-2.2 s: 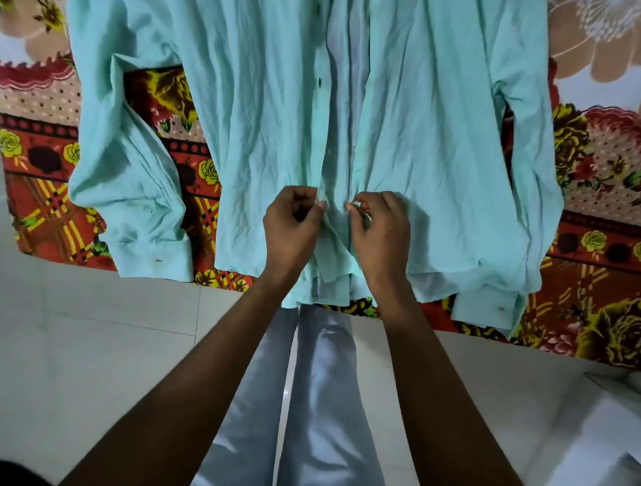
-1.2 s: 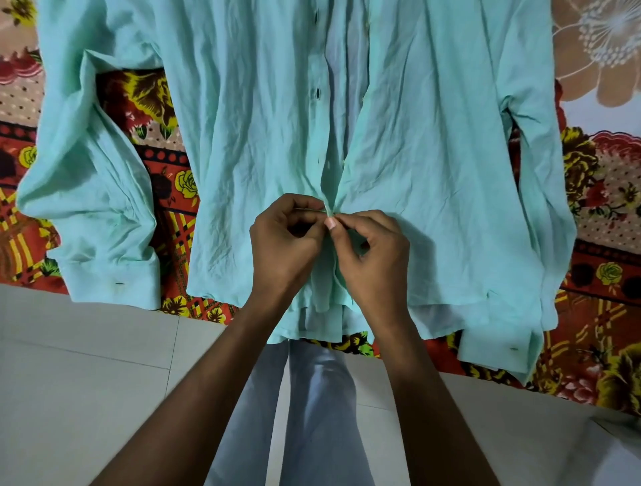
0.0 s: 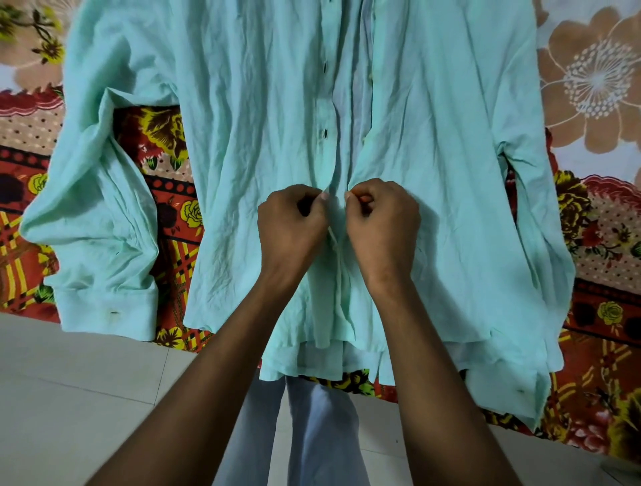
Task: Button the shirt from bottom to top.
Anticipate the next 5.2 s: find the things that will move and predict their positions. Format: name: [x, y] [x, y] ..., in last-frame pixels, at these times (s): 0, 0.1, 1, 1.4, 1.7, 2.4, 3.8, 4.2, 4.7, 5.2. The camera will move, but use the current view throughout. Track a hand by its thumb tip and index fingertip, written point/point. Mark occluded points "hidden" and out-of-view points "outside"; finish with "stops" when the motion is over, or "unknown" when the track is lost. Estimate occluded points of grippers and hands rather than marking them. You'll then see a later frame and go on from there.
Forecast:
mint green button-up shirt: [324, 145] [324, 145] [328, 145] [328, 140] [332, 123] [328, 105] [344, 106] [342, 105] [344, 107] [353, 126]
left hand: [321, 195]/[328, 206] [323, 192]/[329, 200] [338, 196]/[336, 201] [333, 198]/[339, 200] [352, 144]/[336, 153] [328, 118]/[332, 128] [343, 126]/[346, 129] [341, 129]/[346, 136] [338, 129]/[344, 133] [350, 62]/[330, 77]
right hand: [352, 192]/[351, 197] [357, 187]/[354, 188] [349, 186]/[339, 190] [351, 189]/[347, 195] [373, 143]/[374, 147] [375, 122]/[373, 131] [362, 123]/[352, 125] [359, 117]/[350, 124] [358, 111]/[350, 129] [384, 75]/[379, 82]

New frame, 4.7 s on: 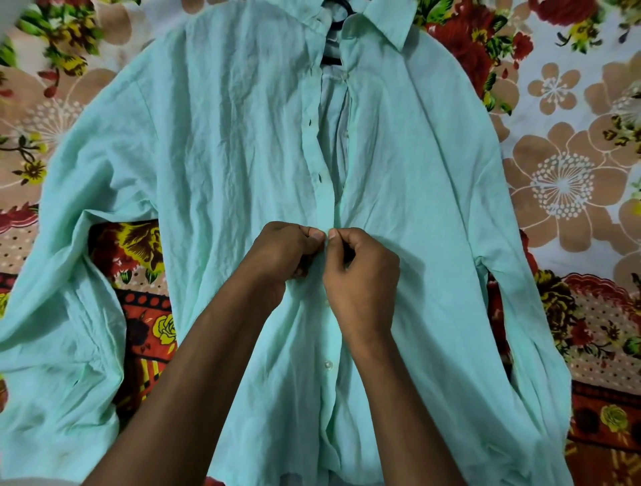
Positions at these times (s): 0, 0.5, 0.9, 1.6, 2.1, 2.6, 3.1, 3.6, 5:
mint green button-up shirt: [322, 222] [332, 241] [329, 239] [324, 238] [322, 241] [322, 242] [321, 242] [321, 241] [323, 228]
left hand: [318, 240]/[324, 245] [327, 185]/[308, 196] [315, 184]/[313, 193] [319, 180]/[325, 186] [317, 177]/[324, 184] [319, 180]/[326, 179] [324, 185]/[323, 189] [324, 187]/[324, 188] [314, 116]/[315, 123]
right hand: [337, 229]/[329, 243] [361, 195]/[356, 199] [344, 184]/[350, 183] [342, 177]/[333, 171] [340, 178]/[338, 174] [337, 179]/[340, 176] [343, 176]/[338, 181] [340, 174]/[337, 182] [338, 126]/[339, 131]

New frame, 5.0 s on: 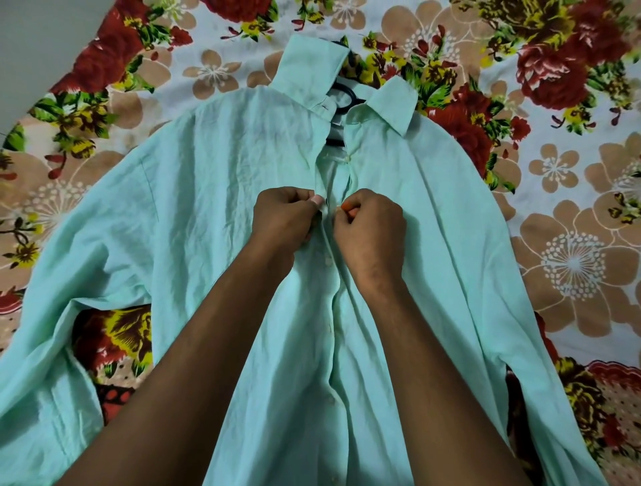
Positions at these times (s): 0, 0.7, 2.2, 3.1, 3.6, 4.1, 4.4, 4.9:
mint green button-up shirt: [327, 311] [328, 319] [327, 295] [326, 295] stops
left hand: [318, 198]/[319, 204] [319, 208]/[326, 209] [329, 152]/[331, 160] [332, 154]/[329, 162] [320, 112]/[318, 105] [322, 115]/[307, 112] [323, 121]/[319, 119] [322, 122]/[328, 115]
right hand: [343, 206]/[344, 210] [332, 201]/[331, 203] [343, 144]/[340, 147] [346, 142]/[353, 158] [354, 115]/[354, 111] [353, 105]/[347, 108] [345, 114]/[344, 124] [339, 117]/[358, 117]

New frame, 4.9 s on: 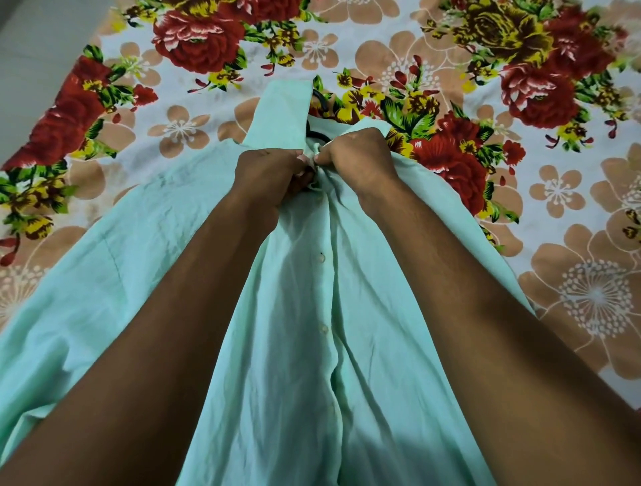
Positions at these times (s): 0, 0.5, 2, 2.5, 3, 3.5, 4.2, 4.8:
mint green button-up shirt: [324, 346] [325, 346] [353, 355] [353, 355] [340, 377] [340, 384] [328, 410] [320, 428]
left hand: [301, 170]/[307, 163] [316, 163]/[306, 162] [78, 341]/[72, 314] outside outside outside outside outside
right hand: [320, 162]/[340, 162] [326, 156]/[332, 163] [135, 312]/[128, 281] outside outside outside outside outside

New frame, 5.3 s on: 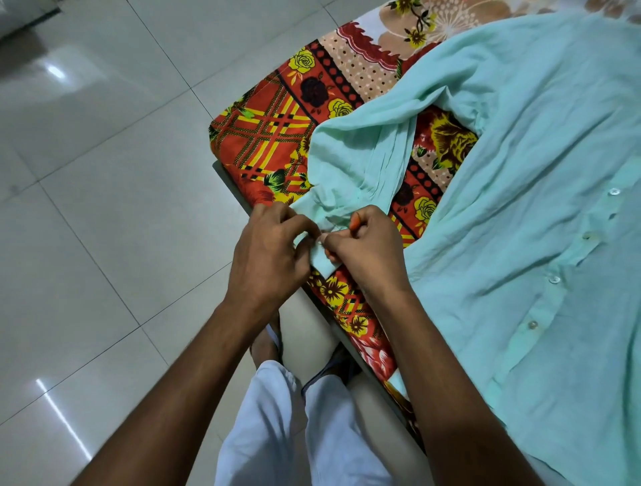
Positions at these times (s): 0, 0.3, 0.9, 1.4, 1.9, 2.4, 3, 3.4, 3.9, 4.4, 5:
mint green button-up shirt: [561, 240] [562, 246] [562, 246] [562, 246] [526, 290] [517, 284] [511, 276] [509, 273] [496, 265] [484, 259] [473, 251]
left hand: [308, 239]/[313, 232] [330, 226]/[324, 212] outside outside outside outside outside outside outside outside outside
right hand: [325, 236]/[351, 231] [340, 226]/[354, 232] outside outside outside outside outside outside outside outside outside

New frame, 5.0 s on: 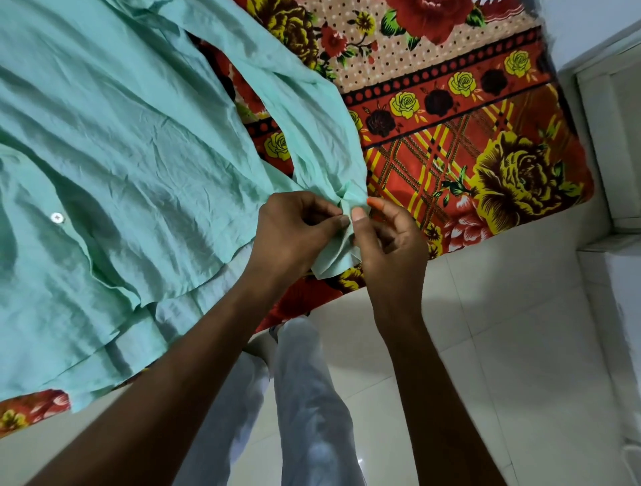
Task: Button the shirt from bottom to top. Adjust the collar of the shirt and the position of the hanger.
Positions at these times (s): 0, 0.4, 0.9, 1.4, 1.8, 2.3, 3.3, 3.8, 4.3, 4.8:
mint green button-up shirt: [118, 160] [119, 159] [121, 166] [121, 166] [121, 166] [135, 152] [128, 148] [129, 134] [114, 122] [111, 121]
left hand: [346, 216]/[340, 217] [343, 222]/[344, 227] [344, 209]/[336, 213] outside outside outside outside outside outside outside
right hand: [358, 213]/[370, 199] [362, 223]/[374, 212] [380, 215]/[378, 192] [47, 31]/outside outside outside outside outside outside outside

